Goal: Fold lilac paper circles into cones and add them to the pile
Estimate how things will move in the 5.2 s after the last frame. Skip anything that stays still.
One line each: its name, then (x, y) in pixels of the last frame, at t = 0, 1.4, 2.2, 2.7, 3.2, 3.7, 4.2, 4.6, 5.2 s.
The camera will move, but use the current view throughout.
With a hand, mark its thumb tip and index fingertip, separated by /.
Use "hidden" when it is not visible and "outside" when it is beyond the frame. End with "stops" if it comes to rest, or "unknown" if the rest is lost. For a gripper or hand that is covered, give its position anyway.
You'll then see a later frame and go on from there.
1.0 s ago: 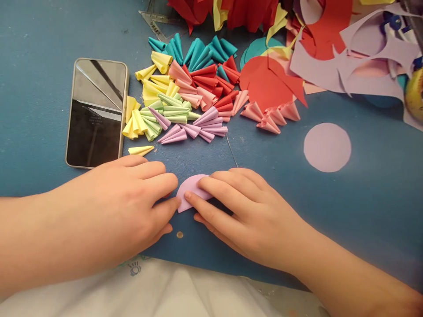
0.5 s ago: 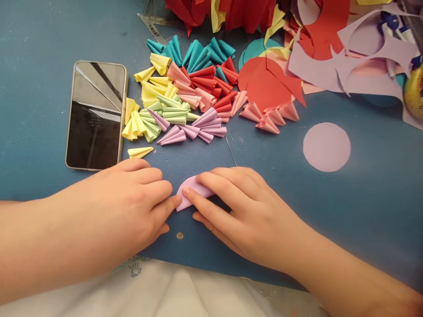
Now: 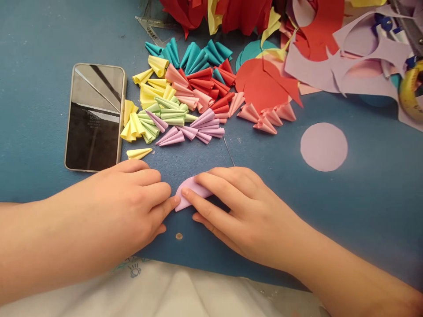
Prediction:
lilac paper circle: (190, 191) (190, 191) (194, 190) (201, 195) (192, 183) (194, 191) (204, 202) (204, 203) (204, 211)
left hand: (178, 220)/(173, 203) (161, 219)/(179, 207) (179, 217)/(174, 211) (168, 192)/(175, 197) (166, 183)/(179, 183) (169, 184)/(192, 189) (183, 192)/(196, 169) (194, 189)/(209, 166) (206, 200)/(211, 187)
right hand: (197, 207)/(187, 191) (191, 226)/(187, 202) (204, 192)/(209, 181) (226, 214)/(212, 219) (206, 204)/(207, 207) (200, 211)/(205, 208) (223, 203)/(208, 204) (219, 223)/(194, 220) (199, 218)/(217, 207)

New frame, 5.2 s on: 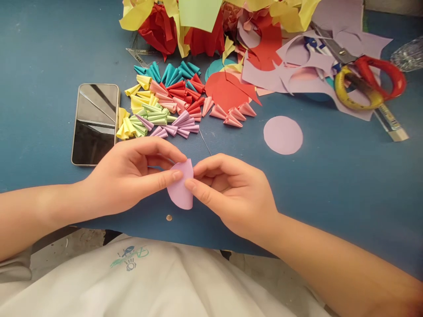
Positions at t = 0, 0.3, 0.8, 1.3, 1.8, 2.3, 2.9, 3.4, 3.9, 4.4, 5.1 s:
lilac paper circle: (181, 184) (179, 187) (179, 197) (180, 198) (183, 196) (176, 174) (175, 180) (174, 181) (176, 180) (175, 187) (186, 164)
left hand: (183, 176)/(185, 165) (185, 183)/(193, 171) (182, 179)/(193, 176) (182, 182)/(193, 178) (185, 179)/(190, 175) (174, 160)/(181, 160) (172, 160)/(176, 162) (171, 160)/(171, 165) (172, 160)/(172, 163) (179, 163)/(181, 154) (179, 164)/(189, 151)
right hand: (178, 191)/(191, 181) (183, 184)/(189, 179) (178, 187)/(196, 181) (188, 175)/(198, 186) (192, 173)/(209, 161) (194, 158)/(195, 146) (189, 157)/(188, 170) (186, 161)/(184, 173) (176, 202)/(181, 175) (181, 178)/(188, 176) (191, 172)/(195, 149)

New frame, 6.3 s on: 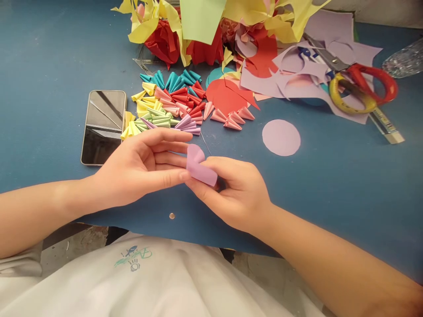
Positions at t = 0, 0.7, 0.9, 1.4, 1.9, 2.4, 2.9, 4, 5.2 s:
lilac paper circle: (199, 166) (190, 178) (190, 179) (179, 174) (181, 158) (184, 165) (188, 161) (187, 166) (181, 164)
left hand: (192, 176)/(193, 144) (189, 186)/(192, 155) (192, 184)/(196, 171) (183, 181)/(189, 165) (180, 166)/(180, 135) (180, 166)/(182, 135) (186, 166)/(181, 144) (181, 164)/(177, 152) (176, 166)/(176, 168)
right hand: (188, 178)/(206, 192) (189, 170)/(202, 157) (190, 172)/(199, 157) (191, 173)/(199, 172) (193, 174)/(201, 174) (184, 187)/(208, 167) (183, 186)/(211, 177) (191, 183)/(207, 191) (185, 179)/(187, 187)

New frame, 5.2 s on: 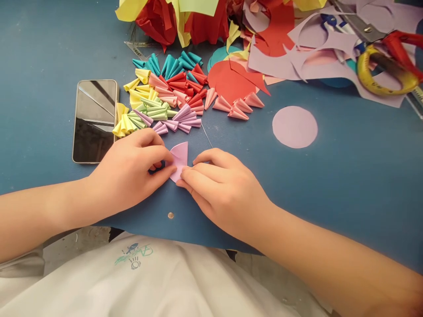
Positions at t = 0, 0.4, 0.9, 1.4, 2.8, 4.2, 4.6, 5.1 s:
lilac paper circle: (178, 161) (178, 162) (180, 163) (176, 159) (180, 160) (183, 166) (181, 165) (180, 177)
left hand: (173, 163)/(173, 165) (174, 165)/(169, 169) (174, 165)/(173, 167) (184, 170)/(184, 141) (178, 161)/(164, 161) (183, 175)/(189, 167) (184, 175)/(187, 171) (182, 178)/(197, 170)
right hand: (183, 178)/(186, 186) (182, 175)/(184, 161) (183, 164)/(183, 141) (185, 166)/(193, 158) (175, 191)/(210, 190) (194, 171)/(187, 162) (192, 169)/(187, 173) (185, 180)/(197, 161)

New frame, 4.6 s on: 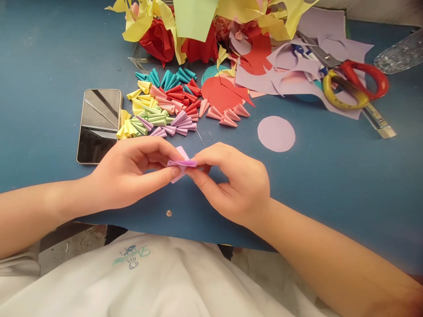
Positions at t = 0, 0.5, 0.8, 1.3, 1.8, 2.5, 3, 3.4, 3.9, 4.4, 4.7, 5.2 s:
lilac paper circle: (180, 164) (180, 175) (180, 180) (179, 179) (176, 176) (176, 175) (179, 169) (176, 179) (174, 172) (174, 169) (172, 162) (171, 163)
thin metal needle: (201, 139) (201, 139) (201, 139) (201, 139) (201, 139) (201, 139) (209, 139) (212, 146) (203, 165) (211, 158) (213, 163) (217, 163)
left hand: (183, 172)/(186, 169) (181, 175)/(194, 168) (178, 168)/(184, 172) (175, 167)/(181, 170) (170, 179)/(172, 169) (166, 180)/(172, 164) (173, 173)/(177, 174) (190, 175)/(175, 180) (183, 185)/(177, 178) (189, 179)/(181, 178) (190, 180)/(177, 173) (190, 181)/(179, 179)
right hand: (190, 167)/(186, 171) (183, 178)/(194, 160) (190, 169)/(189, 173) (187, 167)/(184, 178) (193, 183)/(189, 189) (191, 173)/(187, 170) (219, 142)/(219, 148) (226, 147)/(226, 151) (199, 172)/(198, 145) (191, 179)/(199, 165) (193, 172)/(203, 164) (191, 172)/(205, 168)

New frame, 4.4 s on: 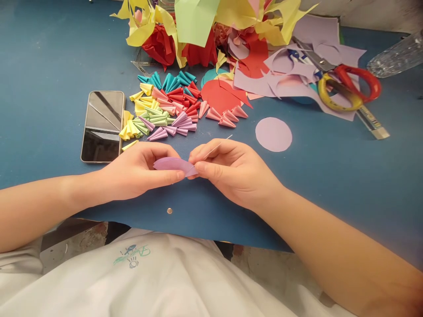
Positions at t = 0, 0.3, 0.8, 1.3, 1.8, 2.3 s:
thin metal needle: (210, 152) (211, 157) (215, 157) (219, 160) (224, 157) (227, 165)
left hand: (190, 177)/(182, 177) (191, 177)/(178, 171) (190, 178)/(180, 177) (190, 183)/(178, 184) (188, 174)/(186, 174) (192, 184)/(182, 185)
right hand: (191, 175)/(200, 163) (193, 169)/(204, 162) (192, 169)/(205, 165) (181, 186)/(188, 183) (184, 175)/(192, 178) (186, 180)/(192, 187)

